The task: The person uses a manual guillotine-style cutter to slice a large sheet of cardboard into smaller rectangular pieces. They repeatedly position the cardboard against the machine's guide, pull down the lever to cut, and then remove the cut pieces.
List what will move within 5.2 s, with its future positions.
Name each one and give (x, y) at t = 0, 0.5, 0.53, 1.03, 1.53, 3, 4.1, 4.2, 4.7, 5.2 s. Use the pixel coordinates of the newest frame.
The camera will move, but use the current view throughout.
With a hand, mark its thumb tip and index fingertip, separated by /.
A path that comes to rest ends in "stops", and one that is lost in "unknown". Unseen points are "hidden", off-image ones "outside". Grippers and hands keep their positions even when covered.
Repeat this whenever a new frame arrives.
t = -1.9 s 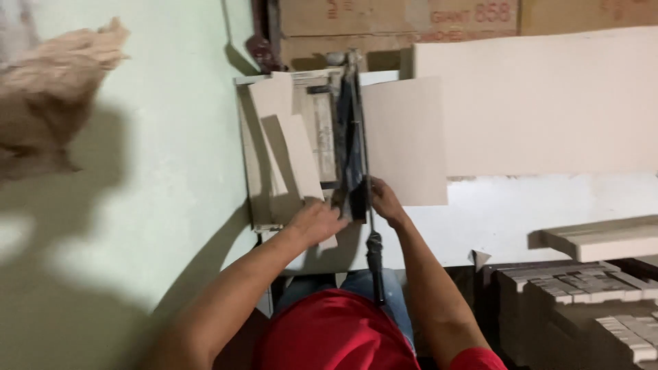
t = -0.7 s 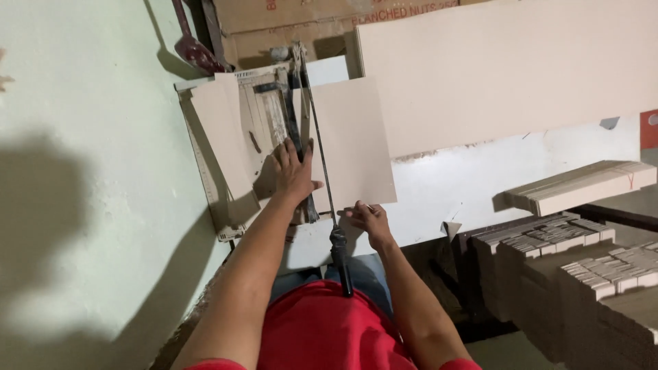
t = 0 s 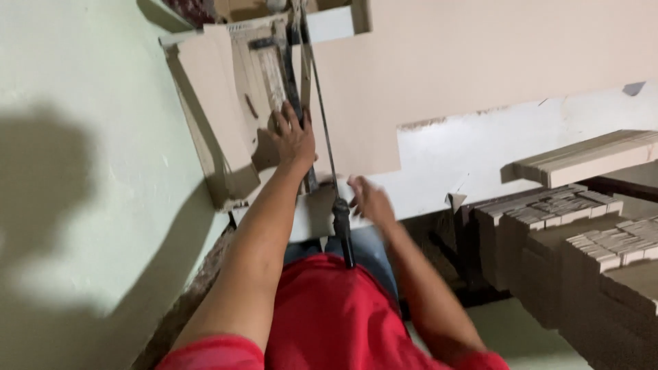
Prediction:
black-handled cutter lever: (334, 175) (332, 160) (332, 160) (333, 170) (333, 170) (333, 170) (333, 170) (333, 170) (334, 169) (328, 154)
small cardboard sheet: (347, 108) (360, 108) (360, 108) (360, 111) (351, 129) (348, 102) (332, 119) (331, 112) (334, 107) (336, 108)
narrow cardboard strip: hidden (311, 110) (311, 110) (270, 137) (255, 147) hidden hidden hidden hidden hidden
left hand: (315, 158)/(305, 114) (317, 158)/(307, 110) (318, 158)/(308, 109) (307, 172)/(298, 172) (288, 158)/(287, 144) (307, 148)/(317, 145) (297, 161)/(298, 144) (308, 158)/(308, 126) (315, 155)/(300, 123) (317, 155)/(306, 106)
right hand: (347, 184)/(350, 189) (336, 224)/(347, 191) (335, 227)/(349, 192) (383, 164)/(398, 147) (391, 164)/(395, 146) (356, 171)/(366, 163) (363, 155)/(365, 143) (362, 147)/(364, 136) (329, 211)/(354, 168) (338, 218)/(343, 188)

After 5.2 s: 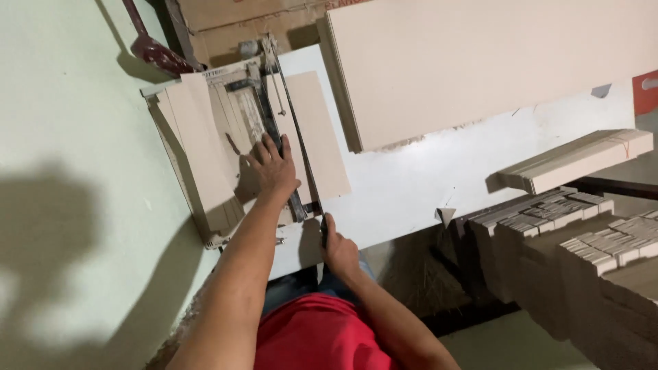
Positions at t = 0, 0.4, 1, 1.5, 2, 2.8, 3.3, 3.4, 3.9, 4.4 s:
black-handled cutter lever: (311, 180) (315, 198) stops
small cardboard sheet: (311, 137) (320, 134) (324, 124) (298, 140) (301, 137) (312, 137) (308, 133) (313, 136) (288, 137) (281, 133)
narrow cardboard strip: hidden (289, 141) (215, 165) (209, 157) (209, 157) (209, 157) hidden hidden hidden hidden
narrow cardboard strip: hidden hidden hidden hidden hidden (294, 144) (206, 156) (205, 157) (199, 162) hidden
left hand: (298, 183)/(283, 137) (306, 177)/(305, 156) (244, 211)/(241, 208) (287, 186)/(282, 154) (296, 186)/(277, 149) (304, 199)/(298, 200) (246, 183)/(224, 154) (240, 169)/(194, 131) (221, 157)/(179, 126) (291, 183)/(279, 140)
right hand: (326, 243)/(328, 212) (310, 251)/(327, 215) (338, 170)/(345, 153) (315, 169)/(321, 157) (308, 233)/(329, 193) (326, 201)/(331, 199) (327, 164)/(334, 156) (325, 165)/(332, 160) (310, 161)/(311, 159) (291, 161)/(296, 161)

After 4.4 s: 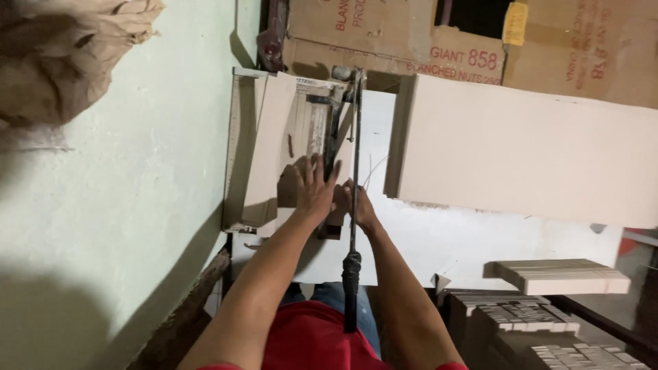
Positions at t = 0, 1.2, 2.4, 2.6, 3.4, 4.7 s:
small cardboard sheet: (344, 159) (338, 162) (269, 158) (271, 152) hidden hidden
long cardboard sheet: (535, 152) (535, 152) (535, 152) (535, 152) (535, 152) (564, 166)
left hand: (332, 204)/(339, 164) (341, 213)/(351, 197) (294, 154)/(240, 129) (282, 178)/(249, 148) (419, 194)/(416, 163) (427, 198)/(422, 191)
right hand: (342, 186)/(340, 187) (359, 283)/(364, 255) (417, 321)/(416, 315) (406, 322)/(407, 315) (440, 300)/(438, 294) (489, 208)/(484, 214)

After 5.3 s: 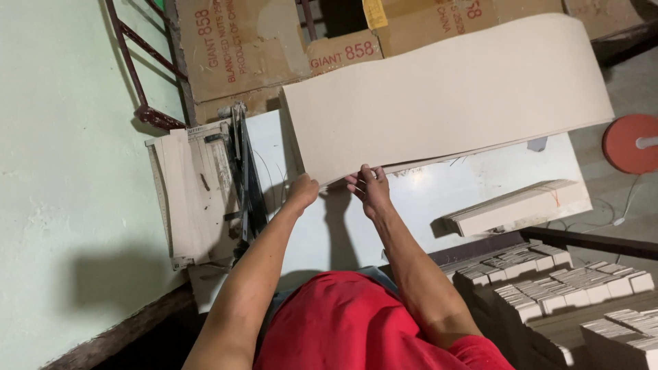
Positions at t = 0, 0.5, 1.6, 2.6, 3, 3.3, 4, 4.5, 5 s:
black-handled cutter lever: (244, 216) (244, 216) (244, 216) (244, 216) (244, 216) (244, 216) (244, 216) (246, 216) (226, 217)
long cardboard sheet: (447, 101) (446, 99) (454, 100) (409, 154) (395, 156) (374, 154) (333, 141) stops
left hand: (313, 182)/(309, 178) (315, 181)/(300, 173) (243, 201)/(249, 190) (224, 306)/(225, 299) (226, 283)/(227, 275) (234, 248)/(234, 243) (246, 212)/(239, 175) (250, 213)/(243, 178) (254, 207)/(258, 200)
right hand: (363, 166)/(364, 169) (362, 169)/(361, 172) (398, 175)/(395, 187) (341, 249)/(357, 248) (342, 216)/(346, 222) (309, 226)/(314, 234) (288, 213)/(289, 222) (242, 269)/(260, 244) (217, 251)/(244, 238)

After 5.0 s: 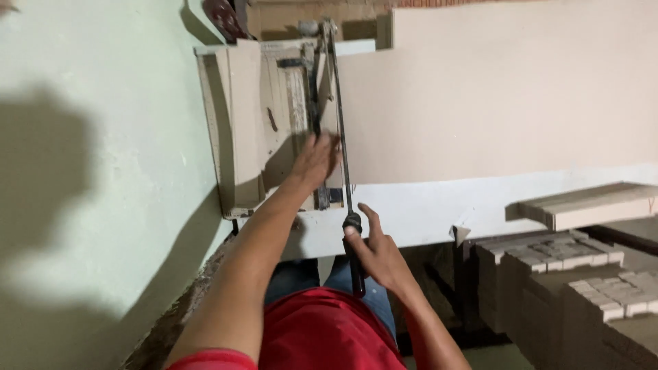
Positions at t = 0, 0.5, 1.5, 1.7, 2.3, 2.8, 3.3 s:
narrow cardboard strip: (328, 121) (332, 127) (286, 129) (284, 129) (279, 128) (273, 128) (273, 128)
left hand: (337, 162)/(338, 154) (313, 168)/(316, 156) (299, 148)/(290, 123) (300, 162)/(300, 143) (306, 151)/(291, 131) (328, 169)/(324, 122) (326, 167)/(322, 124)
right hand: (347, 228)/(358, 209) (346, 190)/(357, 174) (413, 173)/(411, 182) (404, 189)/(403, 194) (386, 178)/(381, 189) (382, 176)/(376, 190) (336, 238)/(351, 207)

